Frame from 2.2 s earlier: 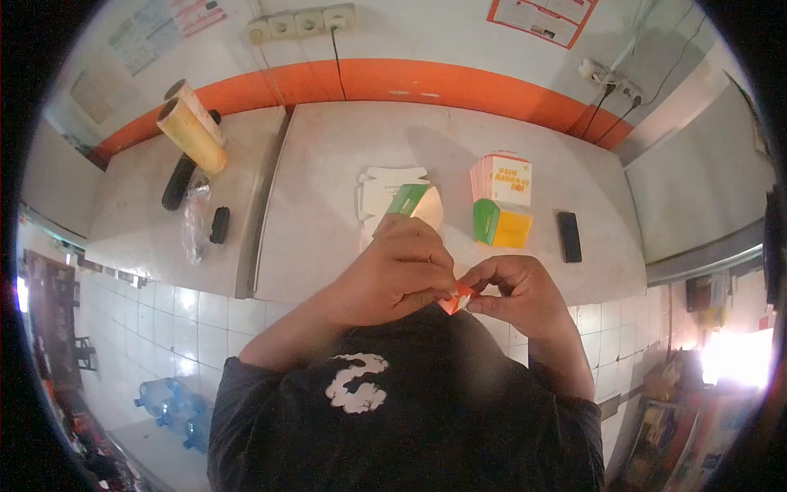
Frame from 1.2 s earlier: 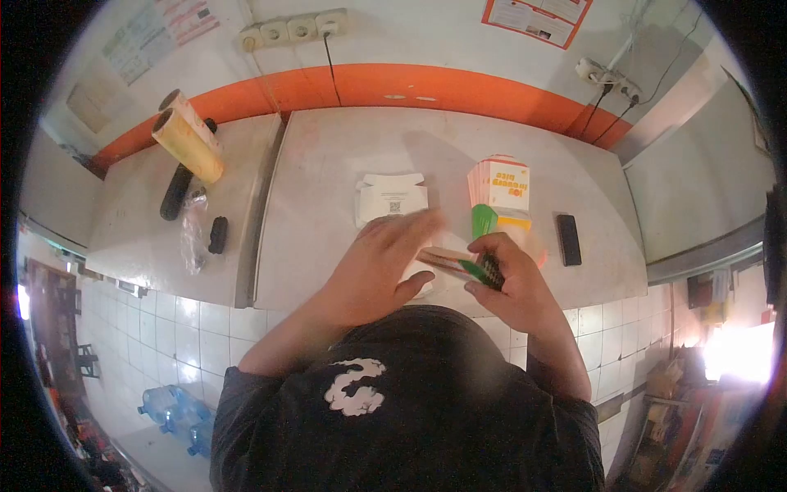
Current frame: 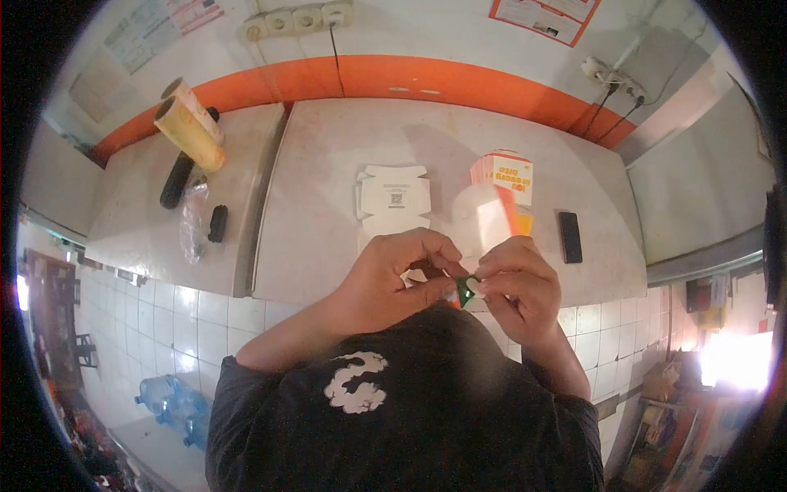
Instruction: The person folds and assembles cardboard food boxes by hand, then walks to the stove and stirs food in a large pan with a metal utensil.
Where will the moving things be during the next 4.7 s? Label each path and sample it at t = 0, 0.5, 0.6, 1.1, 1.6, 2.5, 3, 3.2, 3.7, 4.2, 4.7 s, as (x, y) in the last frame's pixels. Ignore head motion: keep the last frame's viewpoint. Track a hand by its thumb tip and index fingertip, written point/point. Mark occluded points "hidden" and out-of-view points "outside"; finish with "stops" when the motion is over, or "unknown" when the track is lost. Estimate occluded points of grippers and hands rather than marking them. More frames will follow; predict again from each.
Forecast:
printed cardboard food box: (480, 252) (470, 253) (458, 318) (479, 277) (533, 261) (525, 245) (515, 213) (497, 200) (500, 204) (496, 206) (504, 197)
left hand: (448, 286)/(453, 263) (454, 292)/(453, 267) (457, 316)/(460, 290) (485, 282)/(482, 265) (534, 269)/(532, 254) (529, 251)/(523, 230) (510, 210)/(501, 193) (492, 195)/(477, 176) (495, 204)/(483, 180) (508, 218)/(486, 184) (480, 227)/(469, 188)
right hand: (477, 291)/(482, 286) (471, 290)/(475, 278) (469, 318)/(462, 289) (500, 289)/(491, 275) (551, 269)/(547, 256) (537, 251)/(536, 232) (529, 222)/(536, 196) (509, 212)/(511, 200) (492, 191)/(488, 181) (485, 188)/(484, 165) (480, 200)/(486, 164)

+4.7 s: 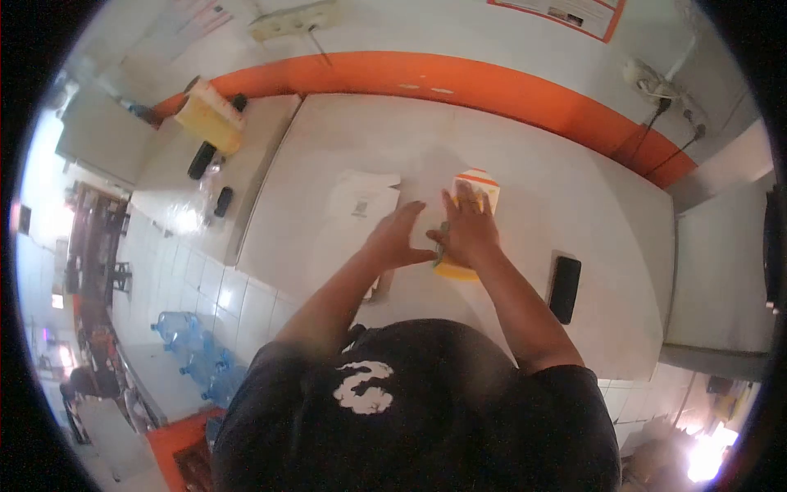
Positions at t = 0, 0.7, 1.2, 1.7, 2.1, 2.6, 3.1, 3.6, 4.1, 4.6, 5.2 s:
printed cardboard food box: (355, 229) (358, 233) (354, 237) (351, 236) (347, 234) (351, 237) (292, 266) (257, 298) (247, 312) (283, 293) (276, 296)
left hand: (428, 256)/(426, 210) (329, 295)/(335, 281) (330, 296)/(332, 289) (329, 288)/(333, 275) (328, 261)/(331, 252) (328, 281)/(335, 271) (245, 277)/(249, 275) (205, 308)/(213, 305) (198, 316)/(212, 302) (199, 286)/(192, 232) (237, 315)/(256, 299)
right hand: (428, 226)/(450, 185) (466, 291)/(477, 256) (447, 347)/(458, 327) (368, 340)/(381, 319) (358, 347)/(373, 329) (327, 331)/(341, 310) (309, 306)/(331, 271) (246, 323)/(242, 275) (240, 330)/(251, 286) (277, 312)/(291, 295) (272, 315)/(276, 305)

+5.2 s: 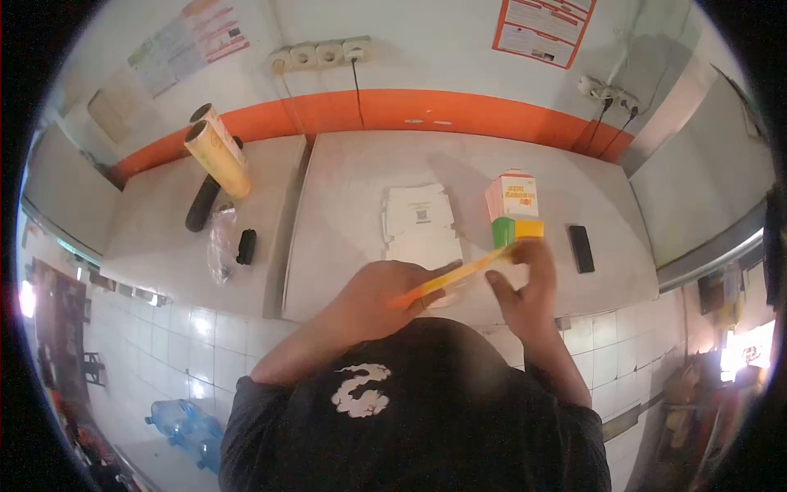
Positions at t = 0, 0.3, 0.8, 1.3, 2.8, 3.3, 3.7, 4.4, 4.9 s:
printed cardboard food box: (450, 278) (444, 302) (449, 298) (450, 298) (449, 295) (453, 301) (453, 307) (446, 305) (461, 325)
left hand: (440, 298)/(442, 281) (437, 300)/(434, 288) (430, 271)/(427, 265) (440, 295)/(438, 285) (432, 296)/(446, 270) (444, 296)/(440, 263) (444, 303)/(438, 273) (414, 287)/(420, 271) (449, 316)/(455, 308)
right hand: (487, 276)/(502, 256) (460, 308)/(457, 296) (474, 286)/(464, 268) (456, 292)/(452, 276) (484, 279)/(484, 269) (474, 292)/(472, 285) (473, 294)/(474, 295) (496, 312)/(490, 303) (486, 324)/(479, 313)

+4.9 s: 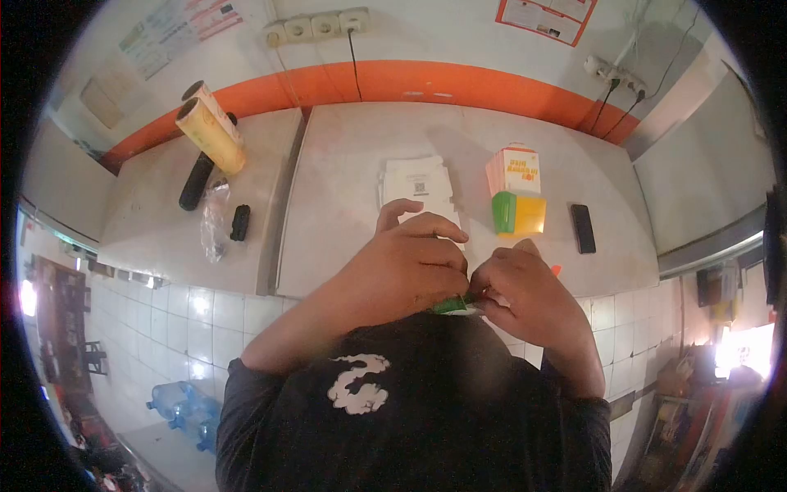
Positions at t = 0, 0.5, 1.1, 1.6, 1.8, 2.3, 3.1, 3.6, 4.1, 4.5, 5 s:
printed cardboard food box: (457, 304) (478, 224) (529, 259) (570, 260) (581, 257) (596, 254) (580, 216) (568, 218) (562, 227) (570, 239) (564, 210)
left hand: (445, 294)/(452, 286) (430, 266)/(445, 252) (512, 266)/(531, 236) (558, 262)/(564, 246) (580, 256)/(582, 245) (602, 249)/(600, 241) (589, 215)/(544, 189) (574, 230)/(566, 212) (562, 232)/(551, 225) (561, 222)/(564, 217) (573, 233)/(578, 226)
right hand: (484, 303)/(478, 291) (487, 261)/(514, 221) (535, 279)/(532, 240) (587, 242)/(591, 238) (586, 247)/(590, 237) (596, 248)/(598, 241) (598, 257)/(589, 240) (582, 219)/(573, 194) (591, 214)/(600, 201) (579, 240)/(571, 224) (580, 244)/(576, 232)

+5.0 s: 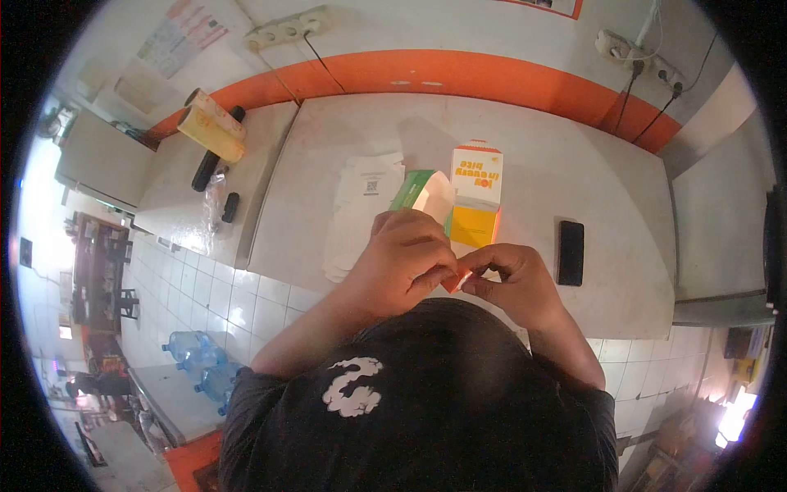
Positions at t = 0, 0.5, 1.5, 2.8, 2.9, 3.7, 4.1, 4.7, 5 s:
printed cardboard food box: (437, 240) (458, 259) (472, 246) (468, 254) (477, 243) (472, 199) (471, 198) (467, 206) (466, 199)
left hand: (442, 274)/(445, 266) (434, 263)/(446, 239) (453, 284)/(450, 262) (454, 273)/(456, 237) (460, 268)/(460, 232) (459, 204)/(447, 191) (460, 205)/(439, 186) (378, 272)/(376, 243) (353, 283)/(360, 260)
right hand: (465, 288)/(457, 272) (481, 251)/(515, 199) (480, 274)/(484, 275) (482, 266)/(479, 256) (487, 258)/(485, 246) (486, 209)/(493, 197) (460, 195)/(468, 178) (446, 188)/(459, 171) (475, 181)/(481, 165)

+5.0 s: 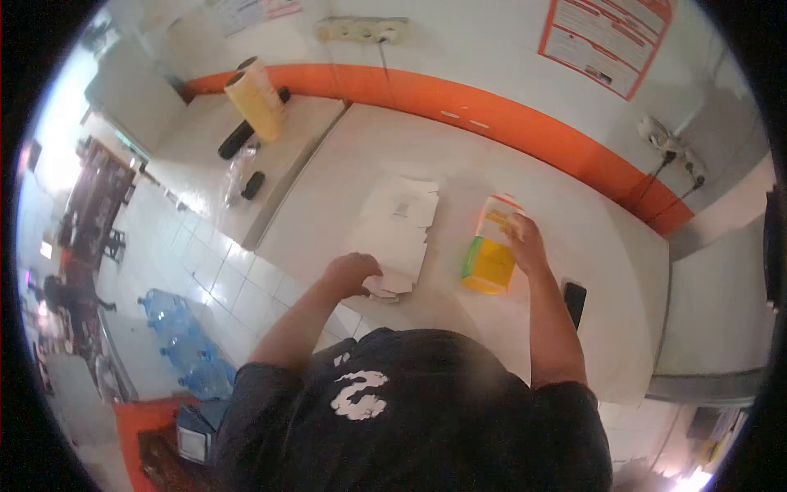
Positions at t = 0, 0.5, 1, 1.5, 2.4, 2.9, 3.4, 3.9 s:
printed cardboard food box: (393, 236) (387, 240) (359, 227) (333, 231) (256, 235) (261, 230) (255, 224) (237, 222)
left hand: (364, 295)/(377, 275) (366, 287)/(376, 270) (352, 231)/(359, 224) (340, 226)/(344, 224) (280, 254)/(287, 180) (306, 255)/(328, 234) (283, 230)/(286, 219) (274, 238)/(268, 224)
right hand: (505, 229)/(513, 215) (547, 337)/(547, 329) (434, 299)/(446, 255) (365, 293)/(374, 264) (307, 257)/(310, 242) (293, 251)/(284, 236) (308, 244)/(311, 228) (290, 246)/(292, 227)

